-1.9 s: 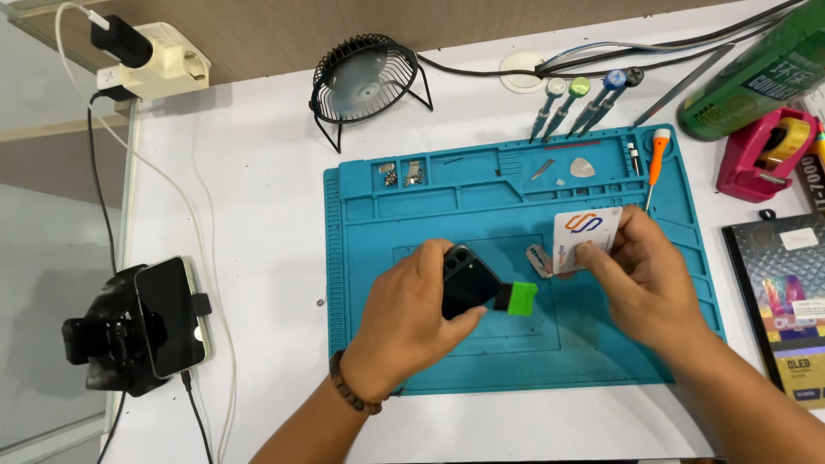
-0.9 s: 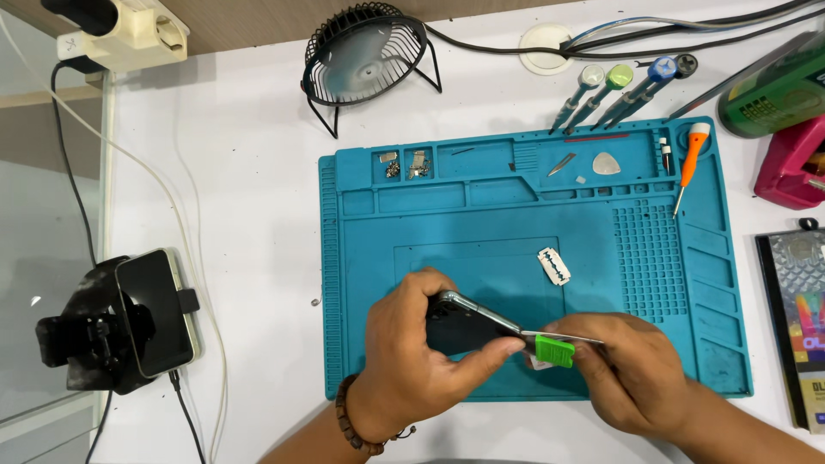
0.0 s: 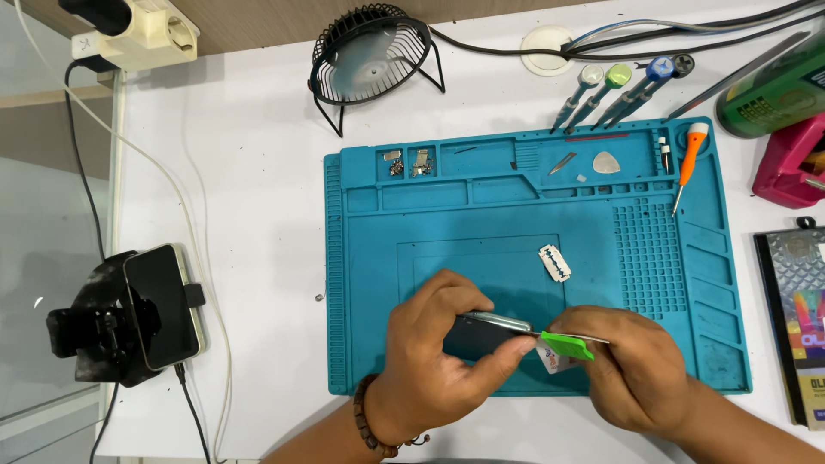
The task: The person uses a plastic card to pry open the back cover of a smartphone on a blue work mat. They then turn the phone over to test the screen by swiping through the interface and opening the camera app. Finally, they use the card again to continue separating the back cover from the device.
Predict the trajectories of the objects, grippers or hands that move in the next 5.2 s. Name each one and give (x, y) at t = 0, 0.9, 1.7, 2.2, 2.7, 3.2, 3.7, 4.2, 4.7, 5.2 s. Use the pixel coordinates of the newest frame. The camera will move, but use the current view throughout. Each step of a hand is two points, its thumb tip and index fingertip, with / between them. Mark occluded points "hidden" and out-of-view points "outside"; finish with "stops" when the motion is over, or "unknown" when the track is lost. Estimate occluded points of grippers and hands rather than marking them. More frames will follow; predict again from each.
dark green smartphone: (485, 336) (485, 321) (490, 348) (486, 358) (484, 359) (483, 361) (484, 360) (480, 355) (493, 357) (462, 335)
white plastic card: (567, 351) (574, 318) (590, 321) (565, 331) (562, 334) (567, 333) (569, 333) (562, 312) (576, 316) (535, 273)
green-handled metal pry tool: (563, 344) (561, 302) (572, 295) (566, 286) (564, 295) (567, 285) (598, 277) (533, 190) (503, 184) (503, 184)
green spray can: (776, 88) (776, 88) (776, 88) (776, 88) (776, 88) (776, 88) (776, 88) (776, 88) (776, 88) outside
left hand: (531, 350)/(492, 317) (519, 322)/(490, 291) (518, 334)/(492, 314) (514, 329)/(488, 313) (512, 331)/(492, 313) (509, 330)/(491, 312) (512, 328)/(492, 310) (500, 317)/(489, 307) (511, 323)/(499, 314) (470, 289)/(459, 281)
right hand: (589, 347)/(558, 336) (639, 341)/(592, 274) (560, 320)/(570, 314) (568, 314)/(569, 296) (553, 318)/(555, 312) (548, 324)/(571, 269) (576, 298)/(577, 301) (540, 212)/(536, 189) outside (778, 359)/(775, 269)

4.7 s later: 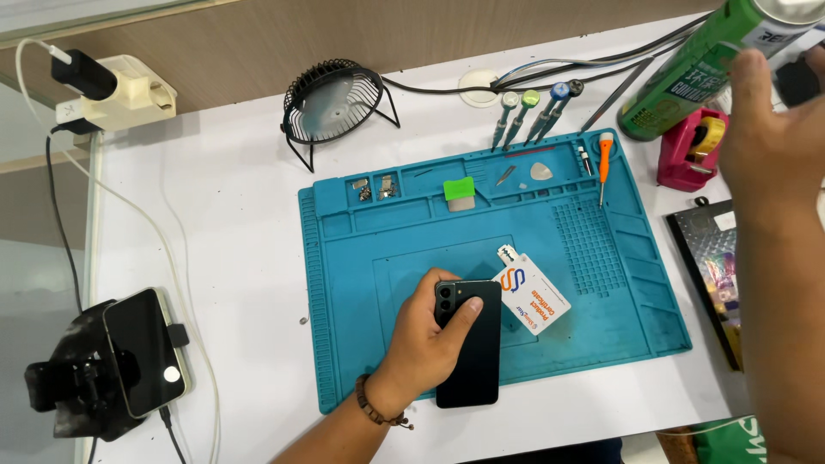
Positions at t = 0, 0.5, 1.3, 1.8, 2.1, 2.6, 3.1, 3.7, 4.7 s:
dark green smartphone: (468, 342) (438, 326) (440, 330) (450, 337) (453, 339) (466, 393) (488, 428) (486, 429) (496, 429)
white plastic card: (531, 294) (492, 262) (496, 268) (510, 276) (513, 280) (529, 333) (545, 370) (533, 361) (518, 351)
green spray can: (706, 64) (726, 253) (590, 321) (716, 71) (676, 70) (604, 116) stops
left hand: (478, 308)/(468, 305) (440, 283)/(430, 279) (444, 287)/(434, 284) (454, 288)/(447, 286) (459, 292)/(448, 289) (473, 343)/(465, 333) (446, 356)/(495, 370) (449, 353)/(501, 370) (459, 359)/(513, 366)
right hand: (746, 66)/(796, 64) (697, 310)/(681, 239) (585, 350)/(550, 266) (789, 29)/(766, 52) (717, 25)/(724, 55) (585, 291)/(573, 237) (516, 362)/(517, 371) (503, 357)/(505, 363) (495, 360)/(488, 346)

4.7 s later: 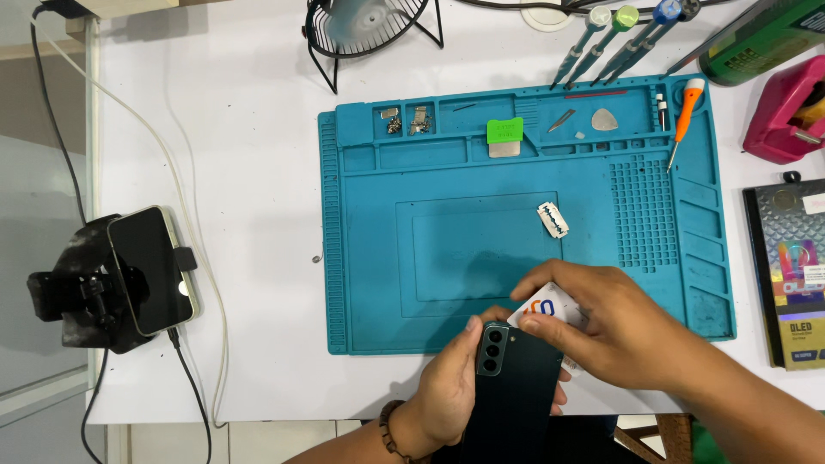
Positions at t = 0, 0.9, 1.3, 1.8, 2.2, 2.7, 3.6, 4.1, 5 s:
dark green smartphone: (513, 397) (520, 404) (523, 407) (520, 409) (523, 408) (521, 408) (514, 409) (498, 389) (480, 348)
white plastic card: (552, 322) (546, 327) (542, 329) (535, 331) (535, 329) (528, 325) (564, 342) (560, 329) (554, 320)
left hand: (482, 321)/(540, 334) (490, 332)/(541, 351) (497, 338)/(554, 357) (491, 352)/(559, 347) (496, 350)/(563, 347) (494, 349)/(559, 340) (481, 354)/(533, 360) (482, 334)/(508, 327) (455, 297)/(477, 288)
right hand: (525, 328)/(517, 312) (524, 336)/(546, 345) (525, 340)/(530, 342) (518, 343)/(532, 342) (517, 343)/(529, 339) (508, 339)/(523, 336) (549, 341)/(547, 345) (551, 322)/(553, 313) (536, 320)/(539, 327)

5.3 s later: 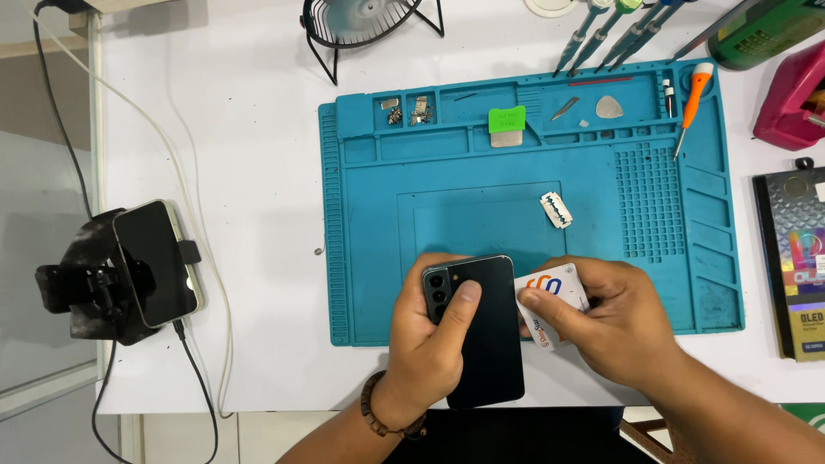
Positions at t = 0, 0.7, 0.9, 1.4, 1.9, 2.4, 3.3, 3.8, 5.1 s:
dark green smartphone: (476, 333) (468, 314) (466, 311) (470, 314) (467, 312) (466, 309) (466, 258) (467, 258) (465, 250)
white plastic card: (553, 304) (546, 313) (544, 312) (548, 313) (543, 325) (540, 338) (534, 290) (533, 300) (534, 308)
left hand: (473, 291)/(473, 277) (469, 277)/(471, 267) (472, 277)/(471, 267) (473, 274)/(474, 270) (474, 269)/(477, 266) (469, 265)/(475, 265) (468, 238)/(457, 205) (465, 240)/(454, 214) (483, 260)/(477, 189)
right hand: (526, 302)/(526, 310) (520, 301)/(521, 317) (517, 297)/(522, 317) (518, 308)/(518, 312) (515, 327)/(515, 333) (510, 340)/(514, 360) (517, 288)/(509, 290) (514, 296)/(508, 297) (511, 308)/(511, 311)

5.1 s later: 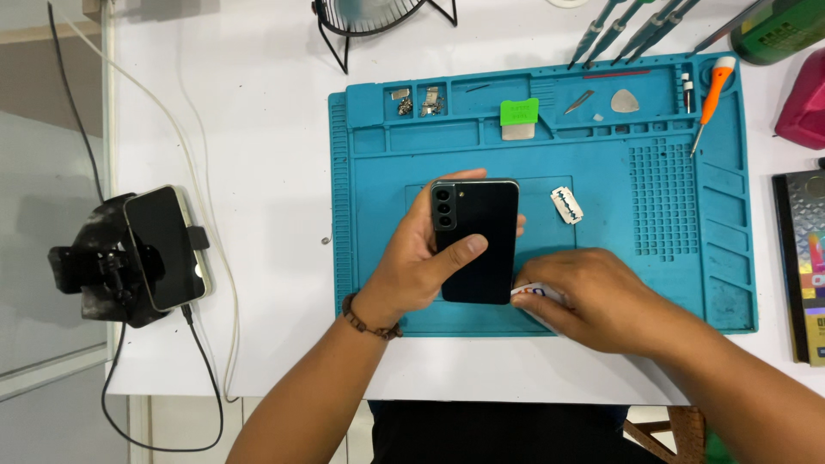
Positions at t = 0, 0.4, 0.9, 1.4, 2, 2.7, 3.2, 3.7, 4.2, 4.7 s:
dark green smartphone: (474, 241) (472, 219) (464, 220) (464, 219) (469, 220) (459, 217) (450, 211) (444, 211) (435, 209) (434, 209)
left hand: (492, 251)/(488, 180) (454, 223)/(513, 208) (412, 200)/(507, 219) (413, 197)/(507, 221) (428, 197)/(506, 218) (411, 200)/(498, 212) (390, 204)/(491, 199) (387, 219)/(481, 197) (376, 221)/(474, 201) (376, 222)/(474, 201)
right hand: (518, 302)/(518, 305) (529, 291)/(511, 299) (516, 294)/(505, 299) (519, 295)/(508, 304) (517, 299)/(505, 306) (512, 294)/(508, 305) (522, 283)/(519, 302) (519, 281)/(514, 293) (519, 275)/(512, 292) (513, 279)/(508, 300)

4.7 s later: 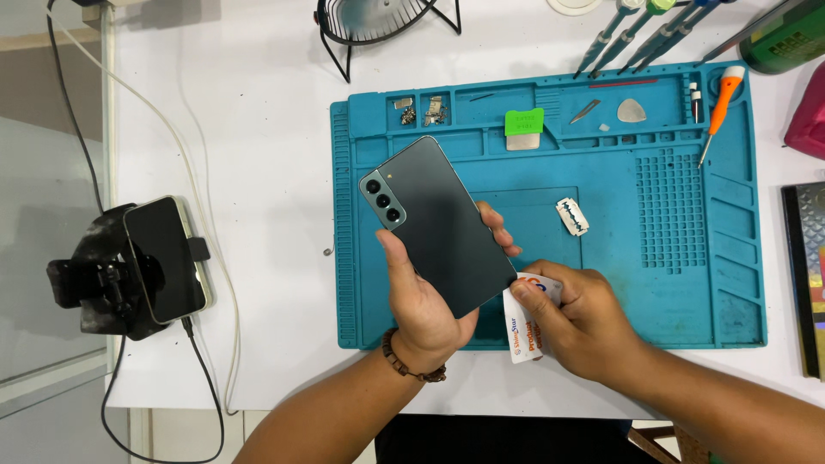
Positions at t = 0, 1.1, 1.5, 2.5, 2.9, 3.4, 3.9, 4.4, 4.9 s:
dark green smartphone: (440, 226) (440, 229) (504, 240) (549, 238) (545, 241) stops
white plastic card: (532, 317) (521, 326) (540, 363) (544, 348) (542, 344) (544, 342) (545, 352) stops
left hand: (381, 240)/(481, 218) (387, 251)/(484, 223) (519, 269)/(477, 174) (489, 265)/(489, 200) (495, 262)/(493, 199) (504, 262)/(495, 190) (508, 264)/(490, 188) stops
right hand: (519, 293)/(514, 314) (506, 302)/(519, 329) (567, 309)/(527, 201) (603, 235)/(523, 223) (596, 237)/(521, 229) stops

